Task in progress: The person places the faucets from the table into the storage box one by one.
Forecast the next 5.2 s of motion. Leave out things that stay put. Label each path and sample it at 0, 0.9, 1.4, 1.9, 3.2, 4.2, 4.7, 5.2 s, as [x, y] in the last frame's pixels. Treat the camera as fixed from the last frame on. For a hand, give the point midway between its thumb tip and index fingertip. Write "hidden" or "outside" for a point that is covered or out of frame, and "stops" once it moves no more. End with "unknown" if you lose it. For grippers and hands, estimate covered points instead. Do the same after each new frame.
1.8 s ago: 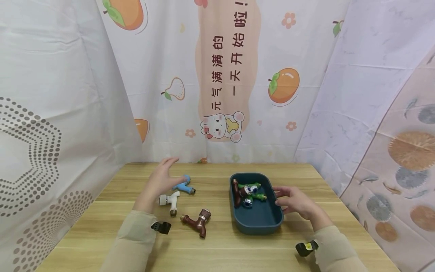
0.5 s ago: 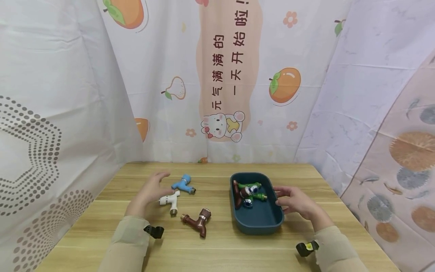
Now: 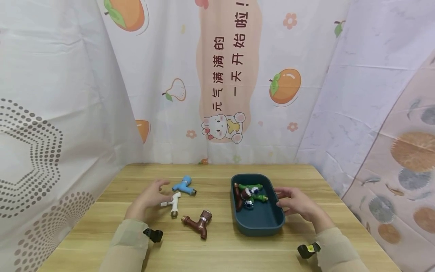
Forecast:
white faucet: [173, 202] [173, 202] [173, 202] [173, 202] [174, 199] [179, 192] [183, 190] [191, 188]
left hand: [168, 192] [169, 200] [169, 203] [167, 204] [169, 202] [173, 195] [177, 193] [186, 190]

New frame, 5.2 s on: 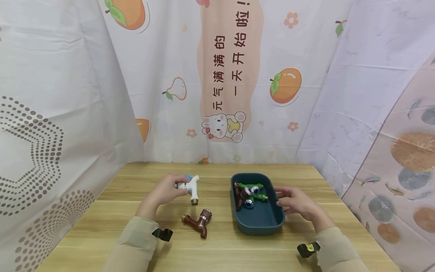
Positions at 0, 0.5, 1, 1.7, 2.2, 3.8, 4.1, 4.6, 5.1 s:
white faucet: [191, 187] [199, 182] [206, 179] [216, 174] [222, 173] [240, 170] [244, 170] [250, 173] [257, 179]
left hand: [186, 189] [194, 185] [202, 181] [211, 178] [218, 175] [237, 172] [240, 173] [246, 176] [253, 180]

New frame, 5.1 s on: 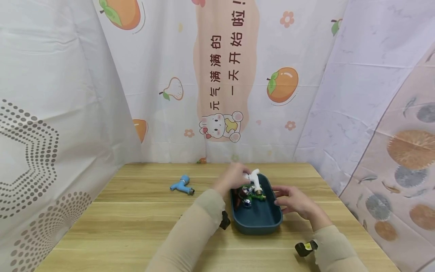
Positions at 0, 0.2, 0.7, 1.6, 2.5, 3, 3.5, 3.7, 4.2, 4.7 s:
white faucet: [254, 178] [256, 179] [261, 190] stops
left hand: [250, 180] [251, 180] [256, 183] [254, 177] [244, 171] [238, 171] [230, 172] [227, 174] [216, 178] [210, 184]

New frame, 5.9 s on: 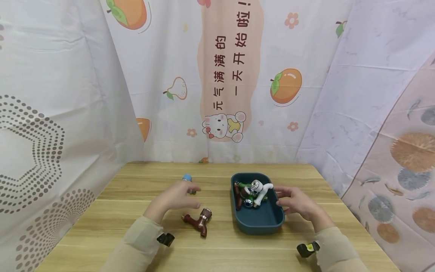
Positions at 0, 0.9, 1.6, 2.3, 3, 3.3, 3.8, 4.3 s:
brown faucet: [200, 223] [200, 223] [200, 223] [200, 223] [201, 222] [203, 219] [203, 209] [202, 200]
left hand: [199, 200] [192, 216] [189, 225] [187, 227] [188, 226] [190, 222] [191, 213] [191, 204]

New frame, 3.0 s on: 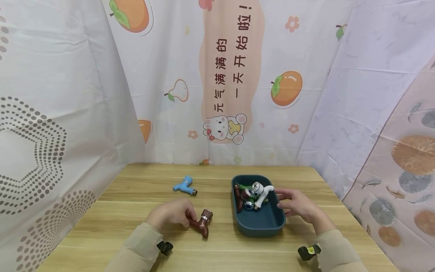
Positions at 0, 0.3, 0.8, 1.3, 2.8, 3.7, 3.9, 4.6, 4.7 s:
brown faucet: [202, 224] [203, 220] [204, 211] [202, 202] [211, 199] [229, 197] [233, 196] [244, 197] [246, 198]
left hand: [188, 228] [190, 224] [191, 214] [192, 206] [201, 202] [219, 199] [223, 198] [234, 200] [236, 200]

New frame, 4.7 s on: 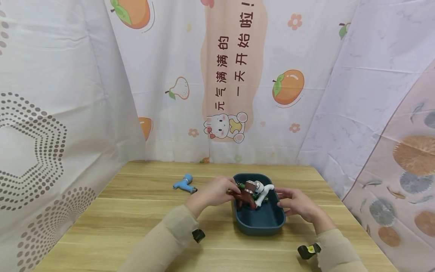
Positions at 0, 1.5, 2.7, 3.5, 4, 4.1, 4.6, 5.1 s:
brown faucet: [246, 196] [260, 208] [259, 217] stops
left hand: [236, 199] [249, 208] [250, 206] [248, 195] [239, 181] [237, 178] [222, 162] [208, 156]

